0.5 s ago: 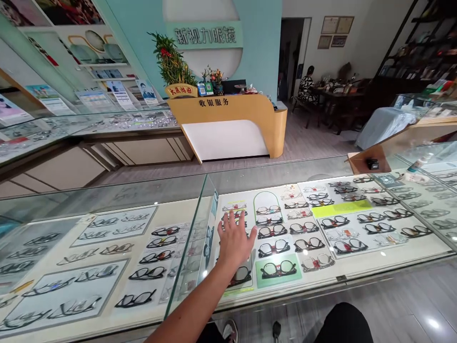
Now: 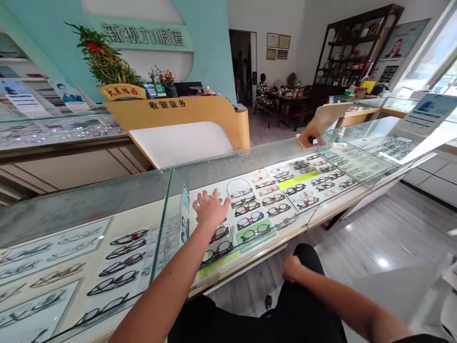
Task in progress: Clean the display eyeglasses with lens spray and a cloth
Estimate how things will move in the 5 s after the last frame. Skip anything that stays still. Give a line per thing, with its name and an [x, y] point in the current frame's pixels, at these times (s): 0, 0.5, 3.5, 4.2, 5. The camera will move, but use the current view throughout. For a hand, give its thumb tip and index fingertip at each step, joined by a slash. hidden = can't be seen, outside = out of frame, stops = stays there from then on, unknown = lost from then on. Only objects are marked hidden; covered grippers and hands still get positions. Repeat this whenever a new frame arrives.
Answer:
small lens spray bottle: [340, 137] [340, 137] [338, 156] [337, 154] [340, 157]

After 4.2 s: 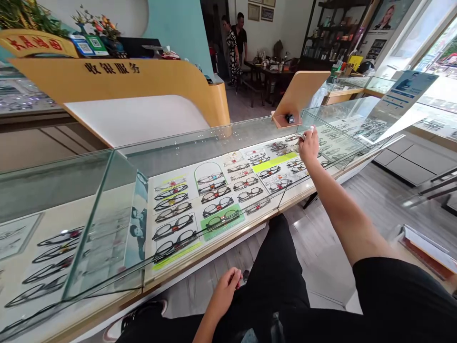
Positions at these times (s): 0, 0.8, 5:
left hand: [241, 268]/[240, 282] [237, 274]/[238, 288] outside
right hand: [302, 140]/[302, 135] [301, 139]/[304, 137] [293, 207]/[294, 208]

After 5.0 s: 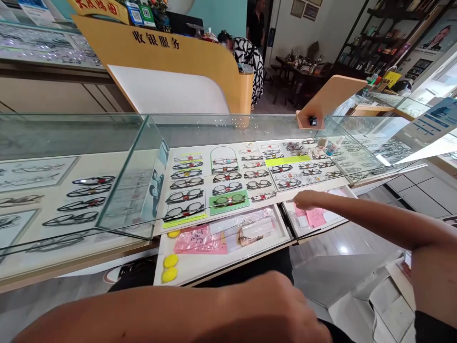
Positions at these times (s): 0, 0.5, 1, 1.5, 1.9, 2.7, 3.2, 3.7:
dark eyeglasses with red tag: [288, 183] [288, 183] [288, 180] [305, 211] [279, 167] [263, 162] [265, 163] [269, 160]
left hand: outside [225, 221]/[225, 219] [229, 221]/[229, 221] [233, 235]/[235, 233] [236, 237]/[238, 239] [231, 230]/[231, 235] [229, 227]/[229, 233] [216, 209]/[216, 208]
right hand: [298, 205]/[299, 207] [291, 184]/[288, 181] [288, 181]/[288, 181] [308, 212]/[304, 210] [288, 166]/[289, 169] [273, 161]/[270, 159] [272, 160]/[274, 161] [295, 204]/[291, 203]

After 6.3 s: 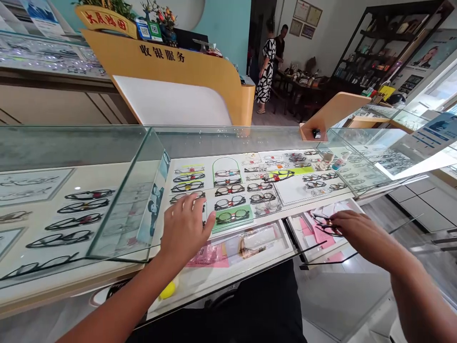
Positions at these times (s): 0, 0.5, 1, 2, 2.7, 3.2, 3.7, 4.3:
bunch of black eyeglasses with red and yellow tags: [327, 224] [269, 152] [263, 154] [267, 155] stops
thin dark-framed eyeglasses: hidden hidden hidden hidden hidden [277, 162] [277, 162] [293, 191]
right hand: [336, 227]/[324, 228] [280, 153]/[274, 154] [268, 157]/[267, 155] [311, 226]/[310, 235] [285, 171]/[282, 167] [274, 163]/[271, 159] [275, 164]/[271, 160] [298, 193]/[296, 193]

